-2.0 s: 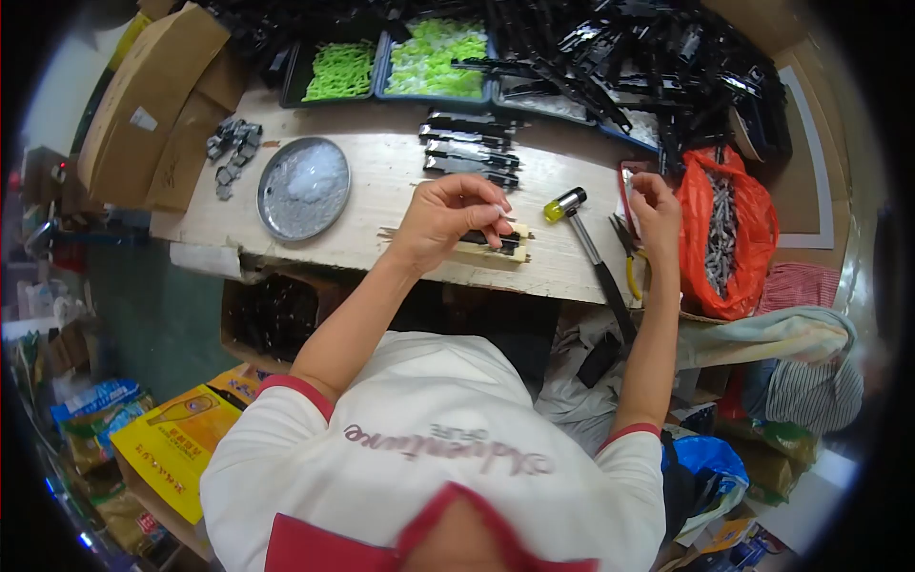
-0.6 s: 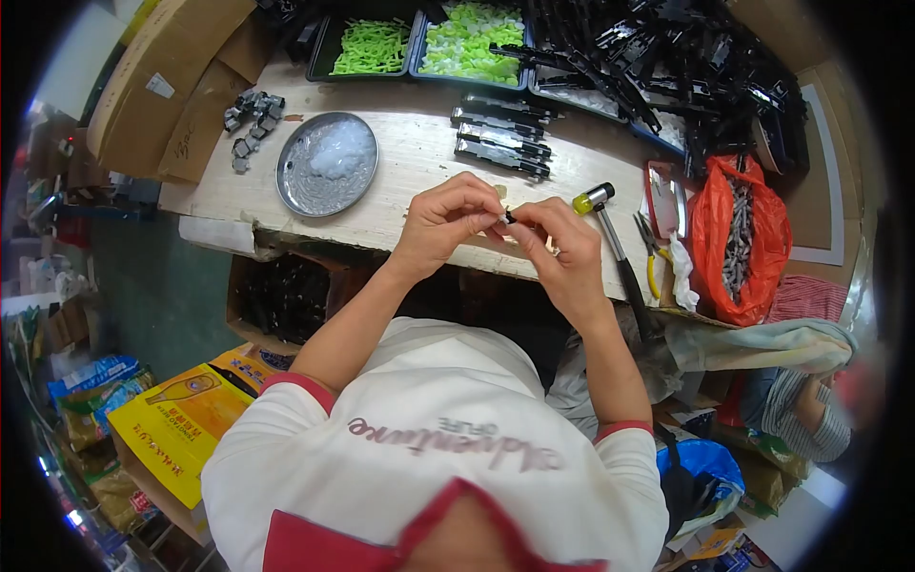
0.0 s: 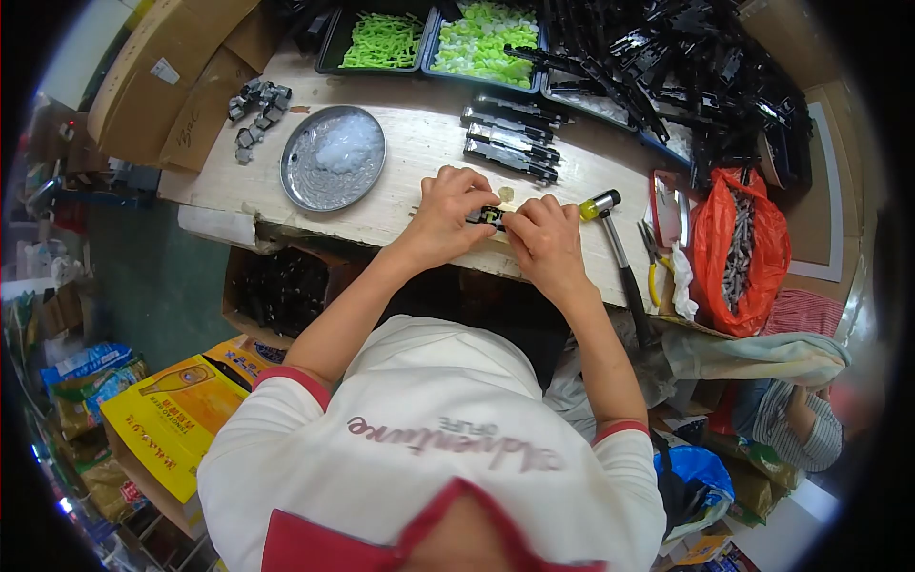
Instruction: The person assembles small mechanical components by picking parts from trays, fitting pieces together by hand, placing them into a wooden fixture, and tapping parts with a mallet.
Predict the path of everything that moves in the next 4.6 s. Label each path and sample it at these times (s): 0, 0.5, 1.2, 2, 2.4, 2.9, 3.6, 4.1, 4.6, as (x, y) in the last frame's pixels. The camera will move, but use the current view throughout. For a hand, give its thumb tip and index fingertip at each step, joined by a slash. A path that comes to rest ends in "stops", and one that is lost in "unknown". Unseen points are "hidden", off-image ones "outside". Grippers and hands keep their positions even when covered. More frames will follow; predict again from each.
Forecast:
small white plastic part: hidden hidden hidden (684, 128) (626, 200) (571, 224) (544, 217) (523, 224) (505, 218)
tiny metal spring: hidden hidden hidden hidden (643, 205) (581, 217) (551, 216) hidden hidden
left hand: (487, 232)/(496, 205) (512, 220)/(513, 206) (664, 150)/(664, 148) (679, 136)/(682, 133) (621, 196)/(626, 192) (564, 227)/(569, 218) (533, 225)/(539, 216) (492, 217)/(498, 205) (495, 230)/(497, 222)
right hand: (514, 230)/(511, 222) (582, 214)/(584, 207) (674, 210)/(677, 203) (677, 207)/(676, 200) (654, 209)/(647, 201) (594, 216)/(585, 213) (561, 224)/(559, 216) (535, 233)/(538, 229) (516, 228)/(518, 222)

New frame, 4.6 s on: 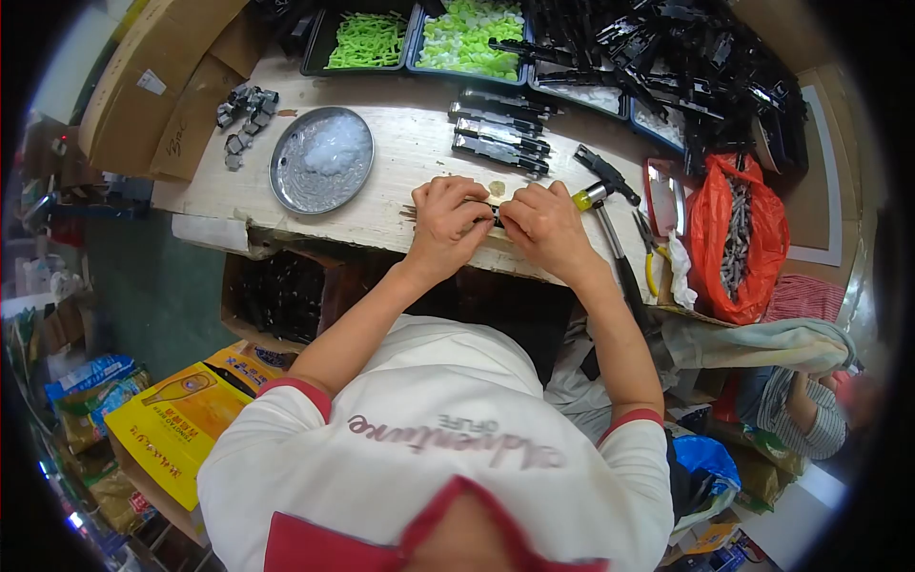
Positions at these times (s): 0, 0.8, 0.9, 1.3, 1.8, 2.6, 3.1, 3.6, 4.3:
thin green plastic lever: hidden hidden hidden hidden hidden (364, 24) (327, 137) (359, 154) (355, 149)
long grey part: hidden hidden hidden hidden hidden hidden hidden (736, 232) (671, 198)
left hand: (487, 226)/(488, 217) (489, 226)/(488, 218) (490, 226)/(488, 216) (494, 225)/(497, 211) (425, 93)/(419, 85) (366, 29)/(366, 24) (329, 137)/(324, 139) (350, 150)/(352, 148) (343, 149)/(344, 146)
right hand: (507, 223)/(509, 217) (514, 218)/(516, 214) (530, 210)/(534, 204) (654, 209)/(656, 203) (720, 244)/(723, 237) (722, 242)/(726, 235) (733, 244)/(737, 241) (733, 233)/(739, 229) (663, 213)/(668, 202)

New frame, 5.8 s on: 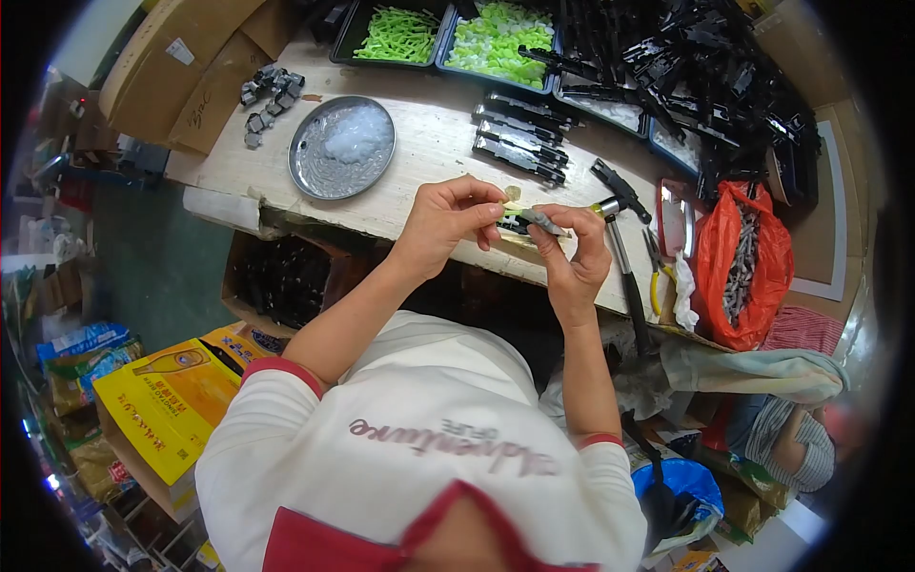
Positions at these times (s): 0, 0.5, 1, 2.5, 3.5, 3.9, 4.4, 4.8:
yellow-faced mallet with black handle: (625, 263) (625, 263) (625, 263) (625, 263) (625, 263) (625, 263) (621, 256) (594, 281)
black plastic cover plate: (622, 189) (622, 189) (622, 189) (622, 189) (510, 214) (484, 207) (516, 223) (516, 223)
thin green plastic lever: (510, 212) (510, 224) (529, 221) (525, 220) hidden hidden hidden hidden
left hand: (498, 208)/(503, 201) (502, 229)/(514, 216) (509, 228)/(516, 210) (503, 229)/(517, 223) (477, 229)/(486, 187) (475, 223)/(483, 185) (466, 219)/(509, 219) (466, 222)/(510, 223)
right hand: (534, 227)/(550, 222) (533, 243)/(537, 227) (567, 243)/(571, 234) (576, 249)/(560, 231) (515, 230)/(515, 203) (489, 225)/(484, 197) (606, 239)/(620, 222) (577, 252)/(580, 238)

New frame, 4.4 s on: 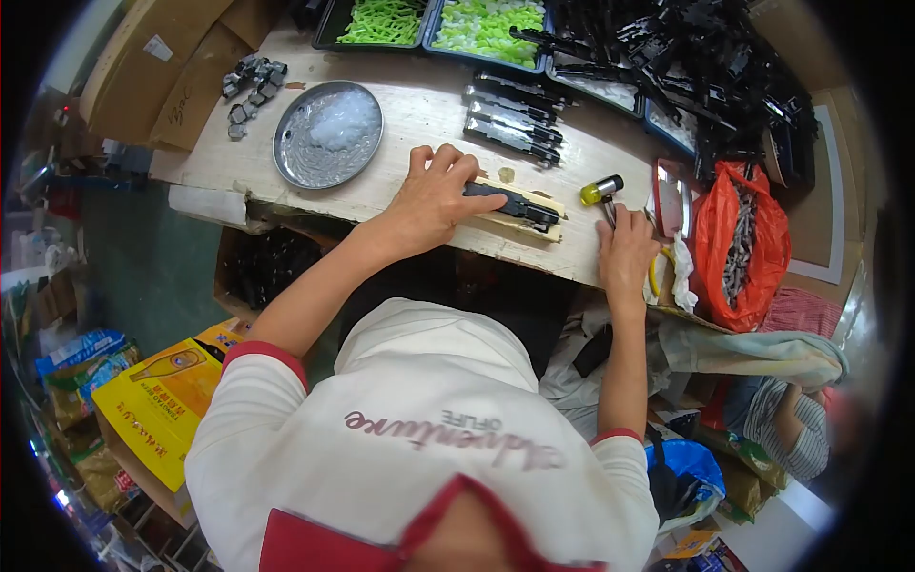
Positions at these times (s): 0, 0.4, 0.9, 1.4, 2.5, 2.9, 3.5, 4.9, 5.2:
yellow-faced mallet with black handle: (619, 237) (594, 265) (601, 258) (572, 270) (545, 231) (581, 223) (622, 240) stops
long black mechanism housing: (513, 210) (513, 210) (513, 210) (513, 210) (513, 210) (500, 214) (527, 91) (519, 92) (519, 92)
black plastic cover plate: (512, 204) (512, 204) (512, 204) (512, 204) (512, 204) (500, 209) (528, 88) (519, 89) (519, 89)
left hand: (459, 203)/(504, 202) (459, 206)/(505, 206) (469, 211)/(508, 207) (465, 197)/(503, 162) (495, 263)/(509, 232) (490, 236)/(507, 217) (503, 108)/(522, 99) (252, 137)/(239, 127) (255, 150)/(246, 136)
right hand: (604, 221)/(618, 203) (576, 235)/(578, 220) (563, 233)/(574, 237) (533, 228)/(538, 225) (506, 185)/(510, 184) (541, 188)/(543, 178) (613, 150)/(614, 142) (500, 213)/(481, 191) (482, 219)/(462, 190)

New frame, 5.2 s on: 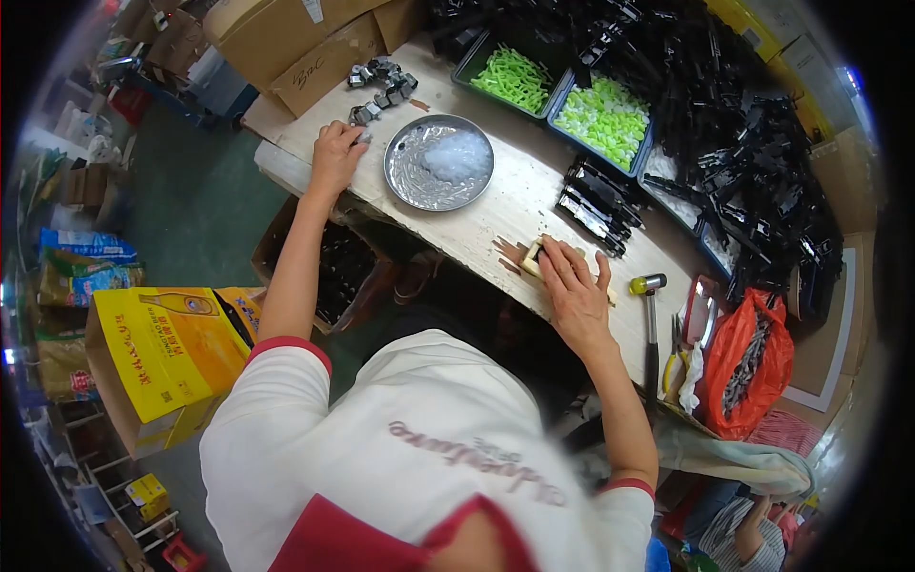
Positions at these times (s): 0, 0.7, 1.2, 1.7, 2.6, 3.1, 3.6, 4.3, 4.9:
small grey block: (363, 136) (552, 257) stops
small white and green plastic part: hidden hidden hidden hidden hidden (612, 137) (595, 229) (598, 273) (594, 279)
left hand: (365, 147)/(361, 130) (540, 264)/(559, 252) (545, 260)/(550, 251) (547, 259)/(547, 252) (591, 119)/(590, 115) (617, 139)/(615, 140) (594, 233)/(600, 223) (597, 279)/(605, 258) (594, 285)/(605, 258)
right hand: (552, 285)/(545, 256) (588, 271)/(586, 256) (584, 272)/(583, 260) (582, 269)/(583, 262) (707, 312)/(711, 308) (706, 301)/(706, 297) (712, 318)/(713, 307) (611, 274)/(607, 272) (608, 275)/(603, 273)

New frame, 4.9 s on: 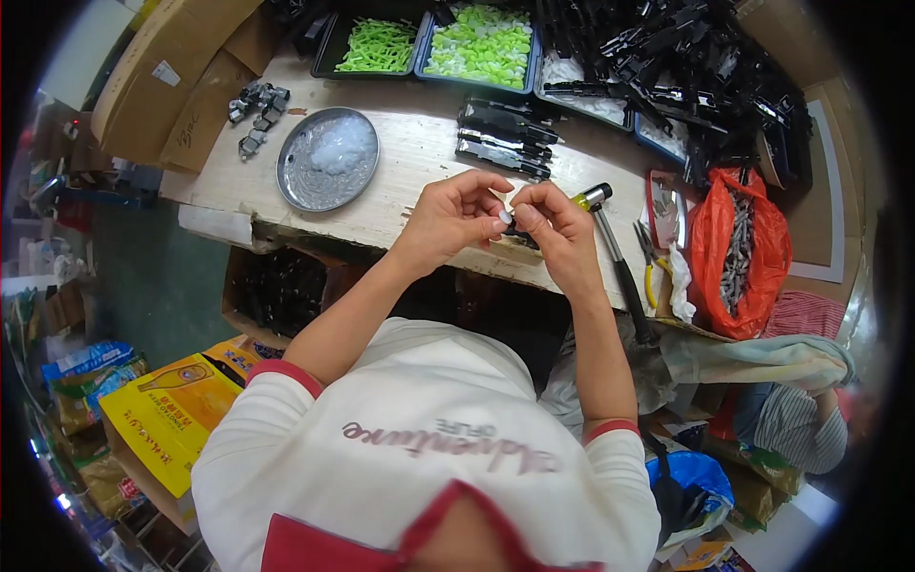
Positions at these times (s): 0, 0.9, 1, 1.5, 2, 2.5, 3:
small white and green plastic part: (505, 217) (490, 205) (491, 204) (495, 201) (477, 213) hidden hidden
left hand: (504, 225)/(510, 190) (489, 218)/(496, 194) (486, 215)/(491, 195) (477, 202)/(482, 185) (469, 210)/(477, 198) (487, 206)/(484, 195) (576, 102)/(574, 101)
right hand: (518, 208)/(515, 207) (508, 207)/(510, 201) (506, 208)/(509, 203) (503, 204)/(506, 199) (491, 215)/(489, 211) (589, 198)/(590, 192) (682, 208)/(682, 202)

